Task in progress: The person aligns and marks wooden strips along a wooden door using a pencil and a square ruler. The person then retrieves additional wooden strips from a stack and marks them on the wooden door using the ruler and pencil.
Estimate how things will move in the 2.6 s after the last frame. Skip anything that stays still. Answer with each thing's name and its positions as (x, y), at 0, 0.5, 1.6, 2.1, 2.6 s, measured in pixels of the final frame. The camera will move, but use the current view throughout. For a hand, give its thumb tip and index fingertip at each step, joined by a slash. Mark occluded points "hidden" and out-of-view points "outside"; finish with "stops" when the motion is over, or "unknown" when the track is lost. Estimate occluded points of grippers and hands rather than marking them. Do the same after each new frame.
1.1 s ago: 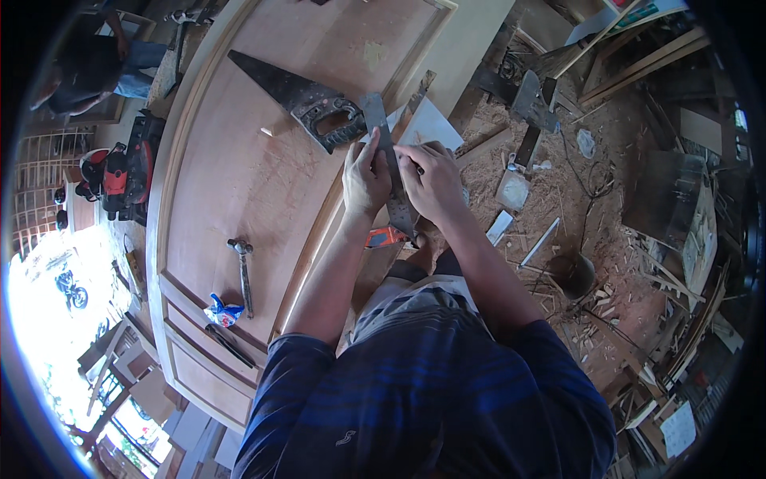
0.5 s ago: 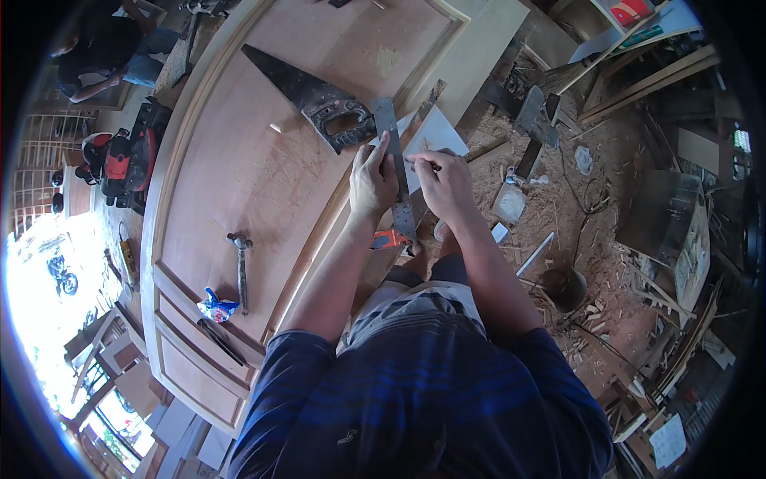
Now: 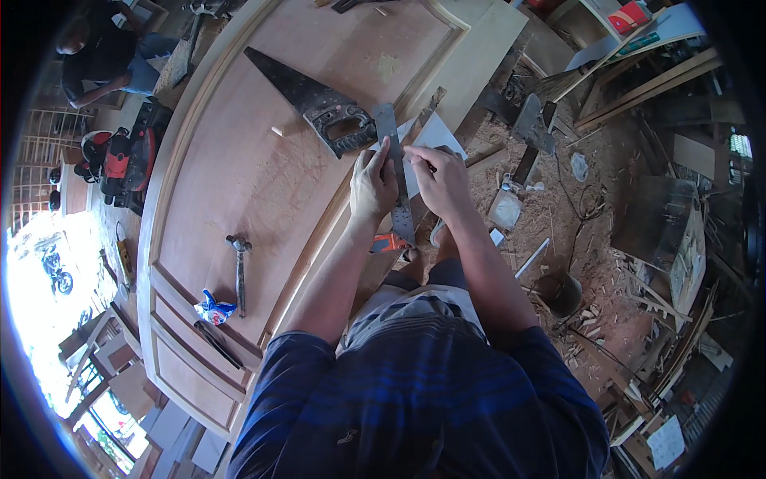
metal square ruler with orange handle: (397, 186) (396, 180) (377, 101) (366, 104) (380, 87)
dark pencil: (427, 165) (430, 192) (398, 102) (333, 186) (323, 195)
thin wooden strip: (408, 140) (408, 141) (369, 207) (396, 186) (393, 190)
left hand: (389, 163)/(389, 138) (390, 162)/(389, 139) (351, 247)/(345, 246) (350, 248)/(346, 258) (355, 249)/(347, 261)
right hand: (418, 157)/(410, 148) (408, 216)/(415, 212) (378, 114)/(383, 99) (340, 202)/(330, 185) (384, 119)/(379, 108)

